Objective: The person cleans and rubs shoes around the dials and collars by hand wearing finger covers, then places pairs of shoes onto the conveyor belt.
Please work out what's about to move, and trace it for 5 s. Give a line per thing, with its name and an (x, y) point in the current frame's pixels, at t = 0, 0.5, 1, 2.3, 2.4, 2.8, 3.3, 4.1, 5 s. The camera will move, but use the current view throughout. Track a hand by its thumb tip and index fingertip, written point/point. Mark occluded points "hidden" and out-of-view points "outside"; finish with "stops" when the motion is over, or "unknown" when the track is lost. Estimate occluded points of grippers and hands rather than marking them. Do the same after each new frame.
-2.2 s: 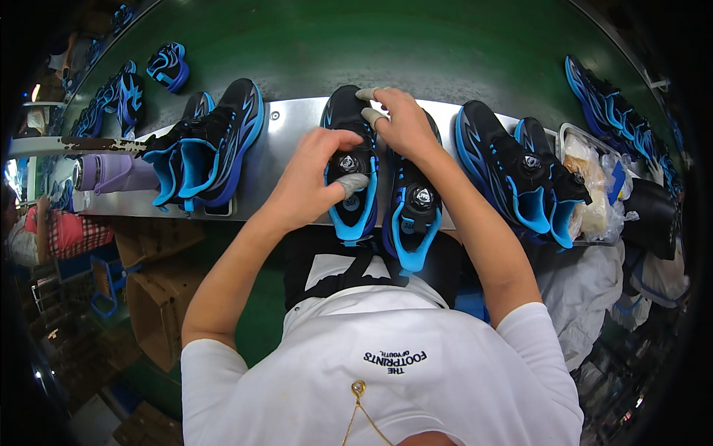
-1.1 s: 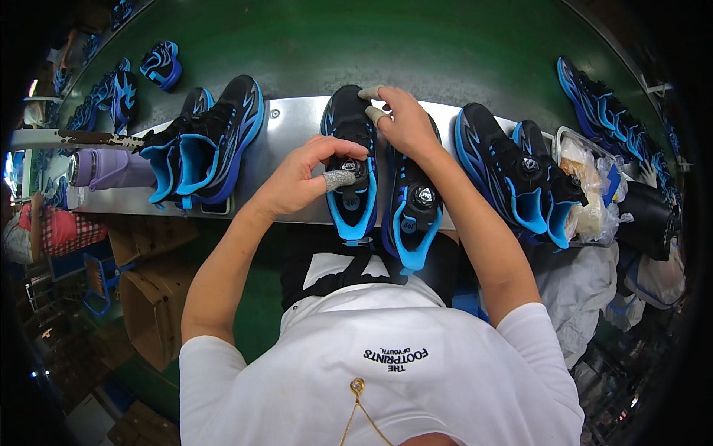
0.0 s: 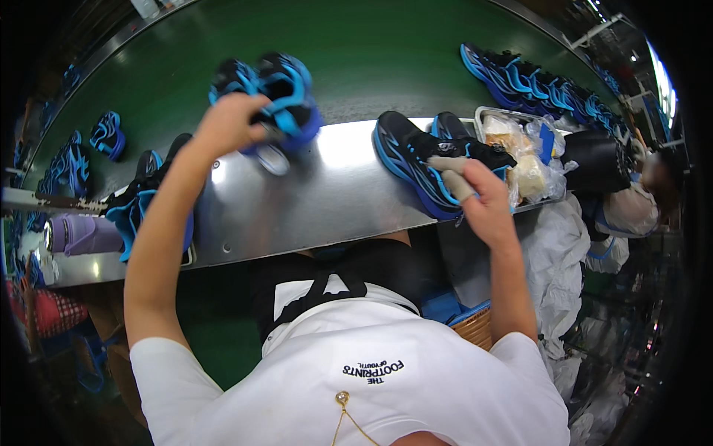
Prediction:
black and blue sneaker: (236, 89) (156, 94) stops
black and blue sneaker: (287, 98) (203, 80) stops
black and blue sneaker: (419, 163) (420, 165) (327, 185) (325, 184) (326, 185) (325, 185) (324, 179) (321, 182) (313, 188)
black and blue sneaker: (468, 151) (468, 161) (376, 174) (374, 183) (374, 183) (373, 183) (372, 182) (377, 181) (362, 177)
left hand: (265, 134)/(268, 111) (346, 158)/(365, 125) (311, 198)/(322, 156) (330, 205)/(343, 191) (330, 203)/(344, 189) (322, 197)/(343, 177) (355, 211)/(353, 177) (351, 202)/(350, 167) (314, 202)/(321, 188)
right hand: (449, 176)/(439, 165) (480, 188)/(494, 166) (406, 190)/(416, 156) (385, 177)/(375, 147) (384, 172)/(375, 143) (386, 173)/(376, 140) (364, 169)/(367, 140) (378, 201)/(369, 185) (368, 189)/(361, 178)

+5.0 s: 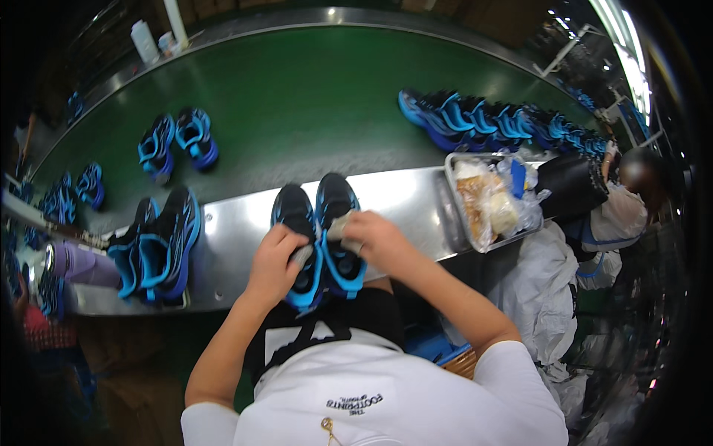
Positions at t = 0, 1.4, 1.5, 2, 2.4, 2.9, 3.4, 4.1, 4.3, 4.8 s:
black and blue sneaker: (340, 232) (344, 234) (348, 235) (345, 233) (346, 233) (347, 234) (346, 233) (345, 235) (349, 230) (354, 242)
left hand: (297, 256)/(303, 243) (301, 254)/(306, 233) (299, 256)/(302, 234) (342, 273)/(353, 264) (349, 255)/(359, 253) (351, 259)/(360, 253) (350, 257)/(358, 253) (352, 262)/(360, 256) (354, 265)/(365, 261) (314, 255)/(313, 228)
right hand: (346, 242)/(339, 233) (349, 250)/(334, 222) (348, 249)/(336, 222) (349, 249)/(338, 228) (355, 246)/(339, 221) (353, 248)/(339, 222) (349, 250)/(334, 227) (346, 247)/(338, 227) (349, 239)/(346, 216) (329, 203)/(320, 193)

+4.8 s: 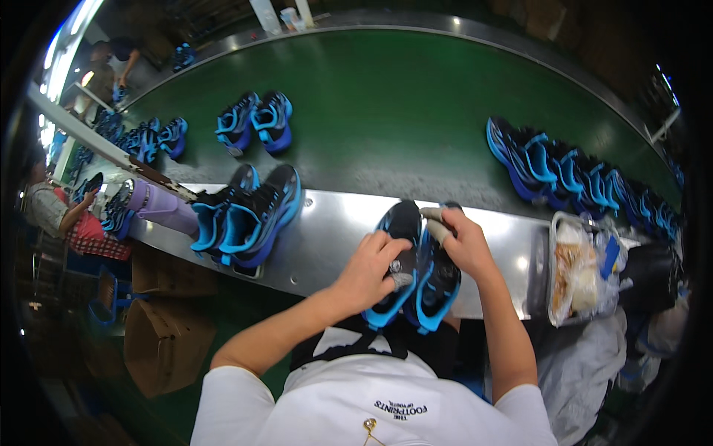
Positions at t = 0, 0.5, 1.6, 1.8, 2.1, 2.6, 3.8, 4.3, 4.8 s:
black and blue sneaker: (396, 262) (383, 264) (385, 265) (386, 264) (387, 264) (380, 271) (389, 268) stops
left hand: (402, 275)/(410, 248) (405, 282)/(418, 256) (381, 281)/(396, 268) (384, 279)/(396, 259) (380, 278)/(395, 252) (386, 284)/(400, 264) (398, 287)/(396, 263) (389, 285)/(401, 272) (385, 274)/(380, 259)
right hand: (432, 228)/(427, 214) (415, 301)/(421, 230) (372, 210)/(375, 202) (372, 207)/(372, 202) (376, 208)/(377, 204) (374, 214)/(374, 206) (382, 204)/(384, 201) (381, 203)/(381, 198) (388, 293)/(396, 253)

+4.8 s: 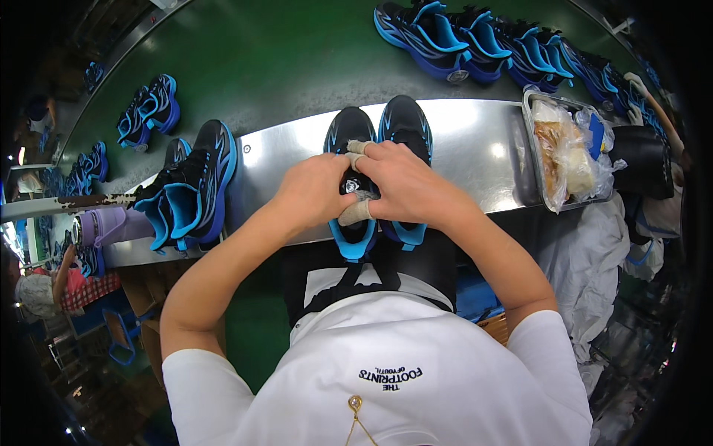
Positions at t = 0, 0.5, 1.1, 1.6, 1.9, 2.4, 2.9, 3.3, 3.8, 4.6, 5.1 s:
black and blue sneaker: (352, 182) (345, 186) (344, 186) (343, 189) (342, 187) (343, 189) (342, 187) (343, 185) (265, 98) (212, 75) (212, 75)
black and blue sneaker: (405, 162) (405, 162) (405, 162) (404, 173) (402, 172) (404, 174) (405, 172) (407, 170) (319, 80) (257, 71) (257, 71)
black and blue sneaker: (421, 39) (421, 39) (421, 39) (421, 39) (421, 39) (421, 39) (421, 39) (421, 39) (421, 39) (421, 39) (350, 127)
black and blue sneaker: (477, 45) (477, 45) (477, 45) (477, 45) (477, 45) (477, 45) (477, 45) (477, 45) (477, 45) (477, 45) (406, 123)
left hand: (350, 195)/(339, 180) (339, 207)/(331, 193) (337, 208)/(336, 187) (341, 206)/(336, 180) (345, 202)/(345, 178) (336, 205)/(349, 171) (335, 207)/(354, 188) (344, 263)/(342, 220) (282, 142)/(286, 119) (375, 71)/(373, 47) (352, 166)/(351, 155)
right hand: (359, 216)/(355, 168) (368, 213)/(350, 173) (374, 210)/(358, 173) (409, 181)/(395, 157) (419, 183)/(408, 161) (433, 183)/(424, 163) (439, 188)/(431, 168) (424, 210)/(434, 145) (332, 95)/(339, 52) (383, 82)/(376, 58) (421, 178)/(403, 166)

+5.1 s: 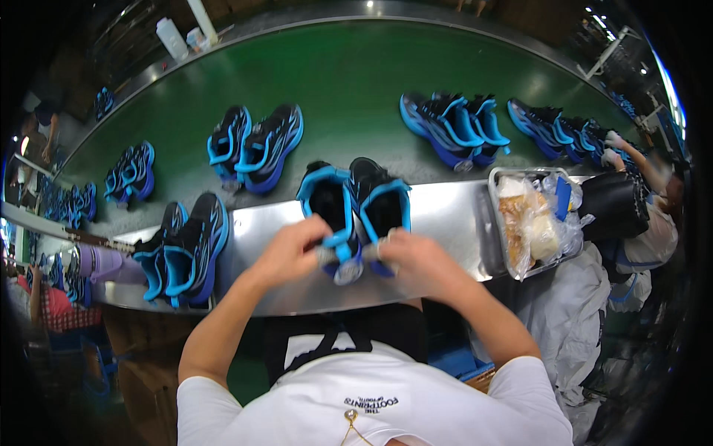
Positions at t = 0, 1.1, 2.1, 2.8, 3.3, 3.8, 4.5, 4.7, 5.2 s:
black and blue sneaker: (330, 214) (316, 265) (321, 269) (324, 265) (325, 261) (325, 260) stops
black and blue sneaker: (381, 210) (359, 262) (363, 276) (363, 274) (372, 266) (377, 266) (386, 257) stops
left hand: (330, 251)/(329, 241) (312, 273)/(331, 267) (324, 262)/(328, 243) (325, 265)/(335, 243) (326, 271)/(336, 243) (319, 269)/(332, 239) (383, 276)/(392, 273) stops
right hand: (390, 262)/(374, 252) (398, 259)/(377, 239) (384, 260)/(374, 234) (375, 272)/(365, 247) (378, 266)/(370, 234) (378, 271)/(367, 241) (386, 264)/(379, 233) (383, 271)/(376, 241) (385, 266)/(372, 233)

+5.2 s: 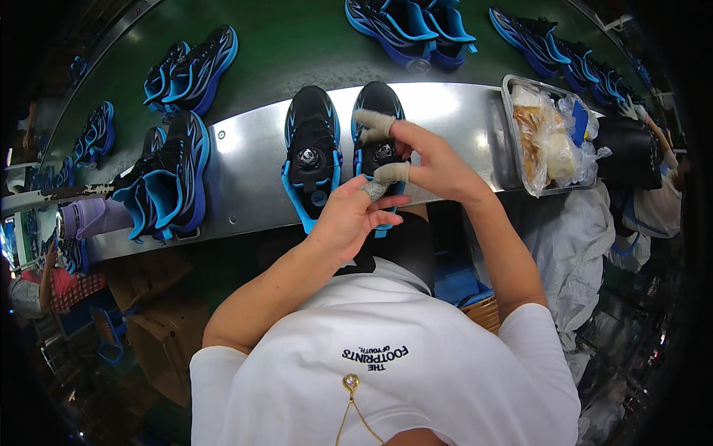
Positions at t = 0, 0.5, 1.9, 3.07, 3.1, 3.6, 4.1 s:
black and blue sneaker: (379, 152) (387, 152) (367, 161) (376, 161) stops
black and blue sneaker: (177, 174) (177, 174) (185, 193) stops
left hand: (380, 182)/(392, 176) (385, 181)/(398, 179) (198, 234)/(186, 212) (313, 179)/(312, 151) (312, 184)/(312, 155) (313, 179)/(315, 147) (314, 179)/(312, 147)
right hand: (383, 165)/(366, 127) (379, 152)/(364, 125) (348, 169)/(327, 153) (326, 100)/(322, 77) (325, 101)/(321, 78) (321, 109)/(310, 85) (319, 106)/(311, 86)

